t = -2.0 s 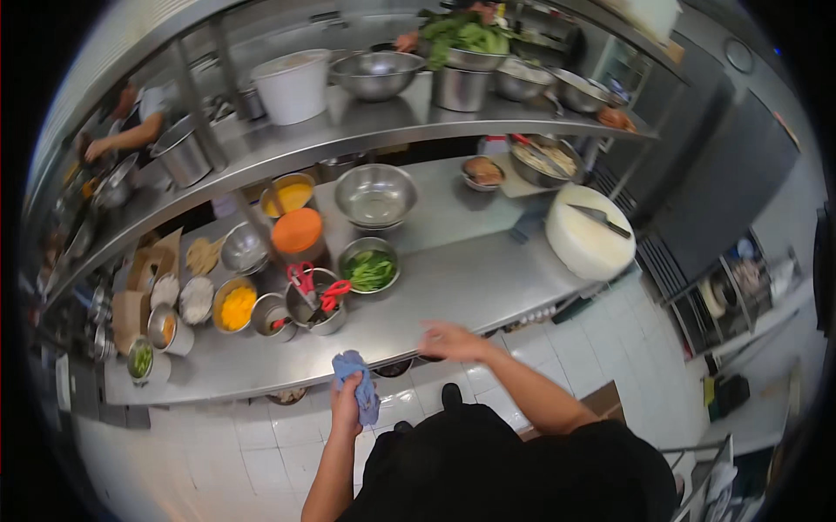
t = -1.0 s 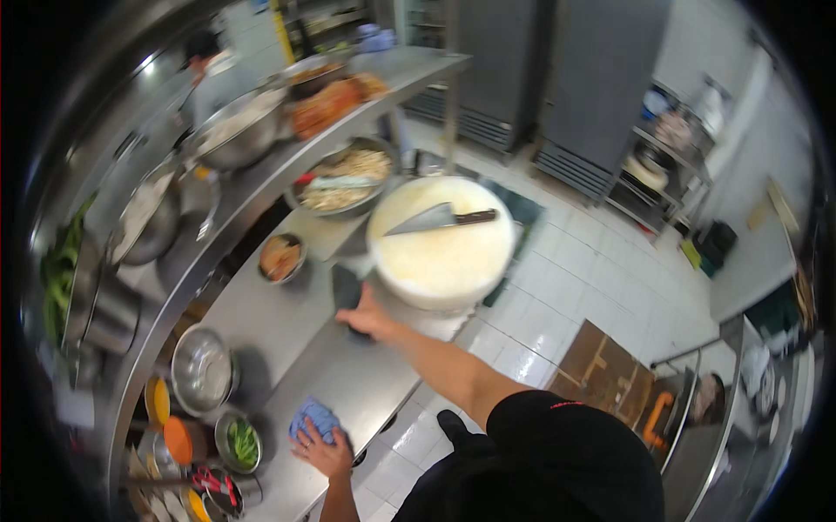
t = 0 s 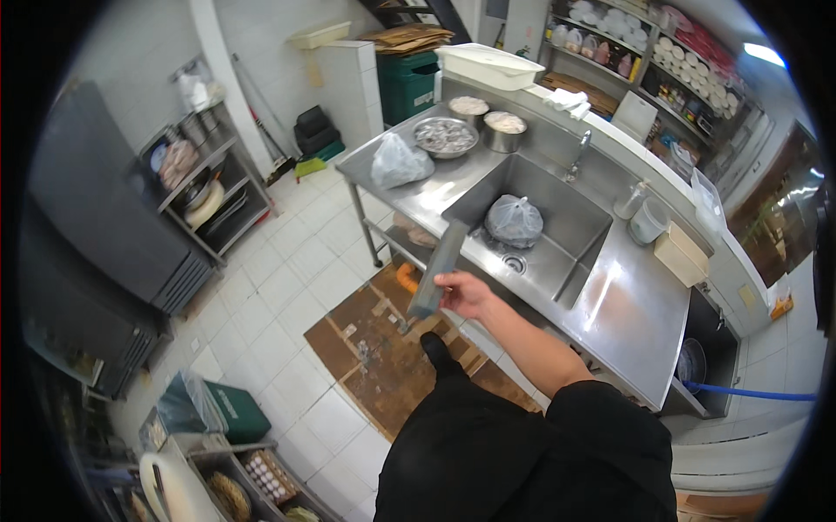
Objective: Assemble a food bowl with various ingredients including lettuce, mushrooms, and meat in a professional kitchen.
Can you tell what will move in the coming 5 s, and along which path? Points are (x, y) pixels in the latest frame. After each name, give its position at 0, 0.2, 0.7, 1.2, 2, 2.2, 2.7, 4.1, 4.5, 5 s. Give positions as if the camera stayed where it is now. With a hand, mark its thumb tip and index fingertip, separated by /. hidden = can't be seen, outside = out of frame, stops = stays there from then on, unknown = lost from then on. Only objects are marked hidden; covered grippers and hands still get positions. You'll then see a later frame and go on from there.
gray sharpening stone: (439, 269) (496, 187) (544, 154) (542, 149) (542, 149) (542, 149) hidden hidden hidden hidden
left hand: (313, 490)/(287, 489) (334, 442)/(310, 439) (353, 328)/(339, 324) (399, 257)/(391, 252) (563, 189)/(563, 194) (527, 202)/(529, 191) (314, 374)/(303, 379) (216, 396)/(222, 407) (208, 389)/(211, 389) (131, 416)/(134, 421)
right hand: (438, 278)/(432, 274) (488, 197)/(485, 201) (537, 154)/(536, 162) (545, 159)/(549, 161) (575, 173)/(570, 172) (565, 187)/(567, 181) (478, 217)/(478, 201) (157, 279)/(157, 280) (140, 305)/(140, 307) (172, 296)/(175, 294)

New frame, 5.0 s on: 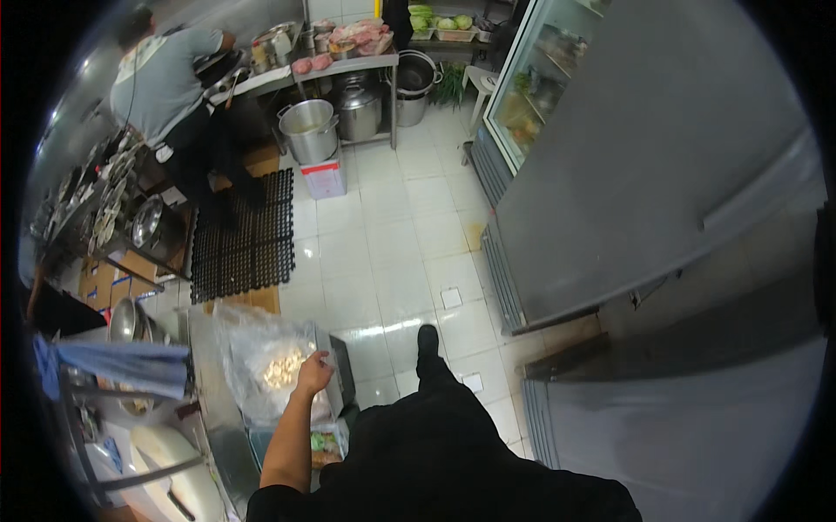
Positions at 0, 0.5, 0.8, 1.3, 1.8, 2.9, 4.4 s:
glass refrigerator door: (546, 76) (546, 76) (575, 58) (590, 68) (465, 1) (477, 13) (477, 13)
left hand: (331, 368)/(327, 356) (348, 344)/(348, 333) (354, 283)/(353, 287) (348, 140)/(344, 139) (448, 70)/(439, 66) (427, 103)/(422, 108) (440, 115)/(437, 119)
right hand: (523, 460)/(524, 464) (518, 115)/(529, 97) (600, 54)/(612, 75) (619, 69)/(619, 83) (513, 87)/(514, 91) (583, 90)/(587, 98) (578, 110)/(583, 114)

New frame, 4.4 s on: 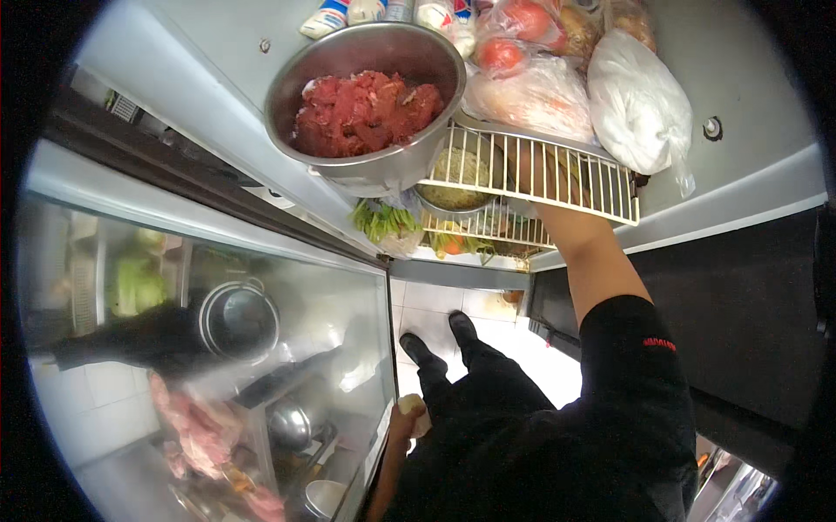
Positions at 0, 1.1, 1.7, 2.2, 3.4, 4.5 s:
clear bag of noodles: hidden (513, 341) (643, 475) (674, 470) (712, 490) outside
clear bag of noodles: (414, 414) (438, 401) (657, 470) (685, 466) (721, 483) outside
left hand: (424, 409)/(415, 400) (433, 393)/(447, 386) (666, 470)/(664, 463) (693, 467)/(683, 466) (720, 487)/(718, 485) outside
right hand: (513, 141)/(518, 133) (537, 348)/(541, 333) (646, 478)/(655, 460) (676, 472)/(679, 466) (717, 490)/(712, 489) outside

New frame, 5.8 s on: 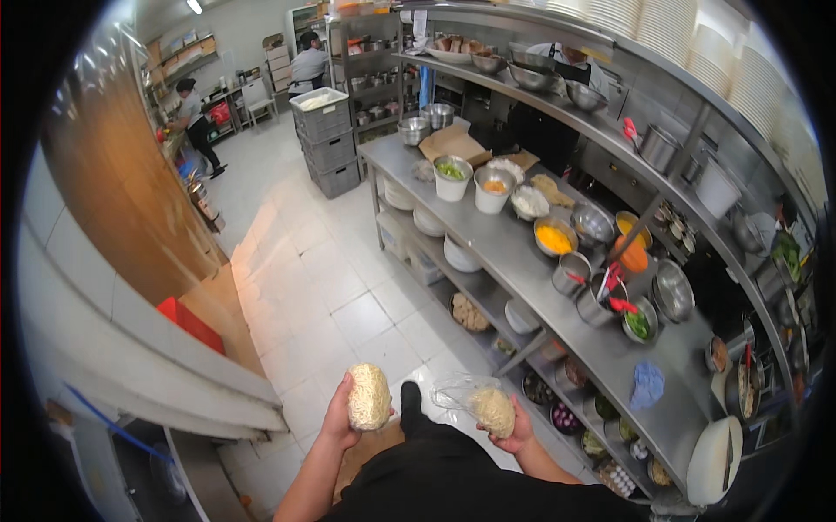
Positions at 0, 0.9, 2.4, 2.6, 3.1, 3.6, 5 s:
clear bag of noodles: (486, 407) (431, 106) (456, 138) (453, 137) (453, 137) (420, 140) (509, 222)
clear bag of noodles: (368, 397) (352, 202) (348, 176) (344, 179) (345, 177) (365, 135) (521, 200)
steel mixing bowl: (440, 114) (440, 114) (440, 114) (440, 114) (445, 114) (423, 119) (508, 224)
left hand: (342, 371)/(374, 374) (343, 189)/(352, 194) (340, 167)/(341, 177) (338, 170)/(339, 180) (339, 167)/(339, 177) (365, 124)/(365, 134) (505, 195)/(515, 190)
right hand: (516, 394)/(486, 395) (448, 103)/(441, 104) (460, 112)/(469, 113) (459, 113)/(468, 114) (457, 114)/(463, 119) (438, 122)/(437, 125) (512, 206)/(532, 194)

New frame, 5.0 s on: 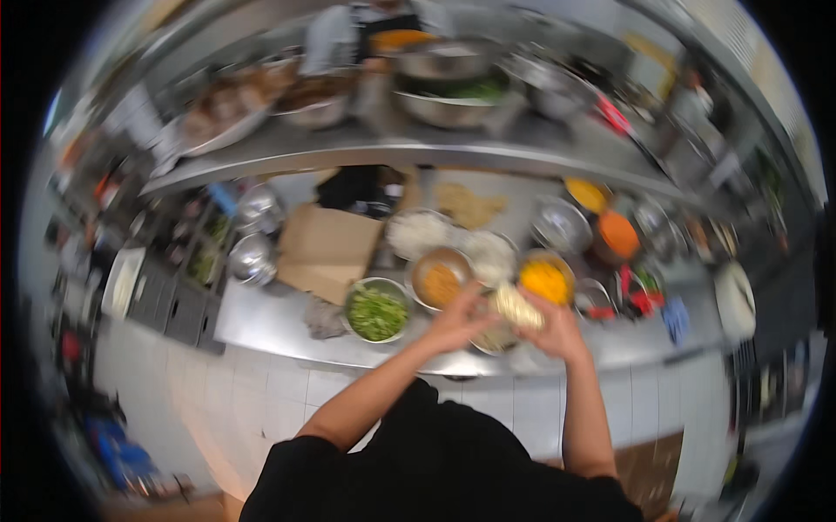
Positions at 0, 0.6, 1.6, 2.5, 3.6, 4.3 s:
clear bag of noodles: (538, 359) hidden hidden (591, 402) (692, 392) (752, 363)
clear bag of noodles: (517, 308) (506, 313) (506, 300) (606, 393) (692, 392) (752, 363)
left hand: (496, 318)/(483, 284) (494, 309)/(494, 302) (507, 334)/(483, 284) (516, 333)/(517, 311) (693, 381)/(694, 377) (673, 333)/(674, 311)
right hand: (517, 329)/(524, 288) (516, 314)/(517, 315) (519, 261)/(523, 281) (655, 355)/(638, 359) (699, 389)/(708, 375) (760, 364)/(755, 359)

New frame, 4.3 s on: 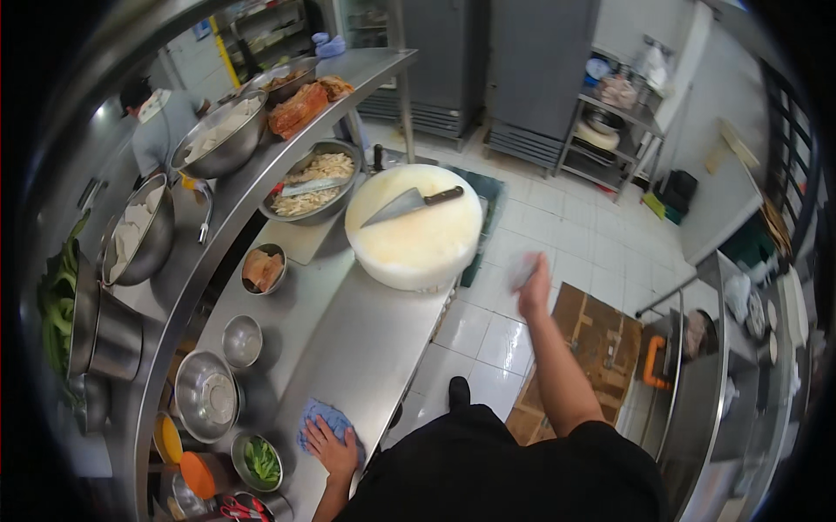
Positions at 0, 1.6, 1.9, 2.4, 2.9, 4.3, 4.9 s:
blue cloth: (324, 424) (332, 353) (332, 353) hidden hidden hidden hidden
left hand: (348, 433)/(318, 418) outside outside outside outside unknown
right hand: (543, 254)/(524, 256) (398, 458)/(398, 453) outside unknown

